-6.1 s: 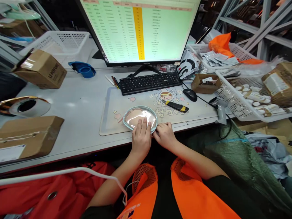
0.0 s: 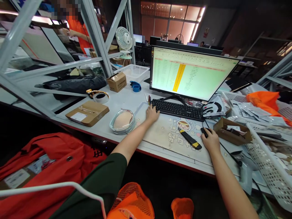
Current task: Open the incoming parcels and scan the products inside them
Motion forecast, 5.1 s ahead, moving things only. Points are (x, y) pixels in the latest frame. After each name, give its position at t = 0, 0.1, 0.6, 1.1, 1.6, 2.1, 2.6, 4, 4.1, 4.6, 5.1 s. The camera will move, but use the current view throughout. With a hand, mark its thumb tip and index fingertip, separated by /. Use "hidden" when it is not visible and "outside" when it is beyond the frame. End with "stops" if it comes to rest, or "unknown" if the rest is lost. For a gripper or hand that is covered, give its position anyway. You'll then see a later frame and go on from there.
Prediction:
left hand: (158, 111)/(155, 107) (159, 112)/(156, 107) (157, 110)/(154, 105) (158, 110)/(156, 107) (163, 115)/(161, 109) stops

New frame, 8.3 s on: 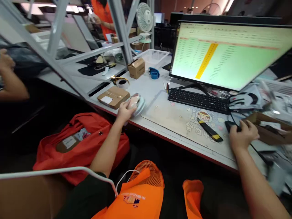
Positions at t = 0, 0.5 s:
round clear container with pale blue rim: (136, 105) (237, 178)
beige silicone pad: (134, 102) (228, 169)
black wired mouse: (231, 127) (255, 143)
left hand: (136, 107)/(131, 100) (216, 159)/(215, 148)
right hand: (231, 124)/(235, 120) (225, 190)/(226, 171)

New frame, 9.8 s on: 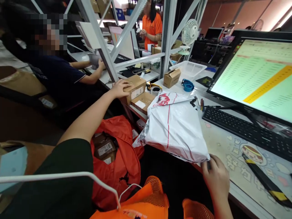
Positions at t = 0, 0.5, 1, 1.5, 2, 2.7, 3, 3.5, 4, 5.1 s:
flat cardboard box with white label: (143, 102) (144, 102) (138, 102) (228, 205) (243, 171) (226, 145) (223, 144) (223, 145) (227, 144) (265, 192)
black and yellow utility knife: (266, 181) (266, 181) (266, 181) (266, 181) (266, 181) (266, 181) (266, 181) (266, 181) (266, 181) outside
left hand: (129, 93)/(130, 85) (144, 106)/(138, 102) (130, 110)/(122, 96) (201, 193)/(214, 211) (236, 172)/(214, 138) (217, 155)/(201, 132) (215, 156)/(202, 137) (214, 155)/(205, 143) (215, 156)/(207, 143) (244, 204)/(246, 200)
right hand: (204, 160)/(205, 157) (205, 160)/(205, 156) (210, 161)/(207, 156) (261, 210)/(229, 169) outside outside/(276, 218) outside outside (266, 142)/(271, 142) outside

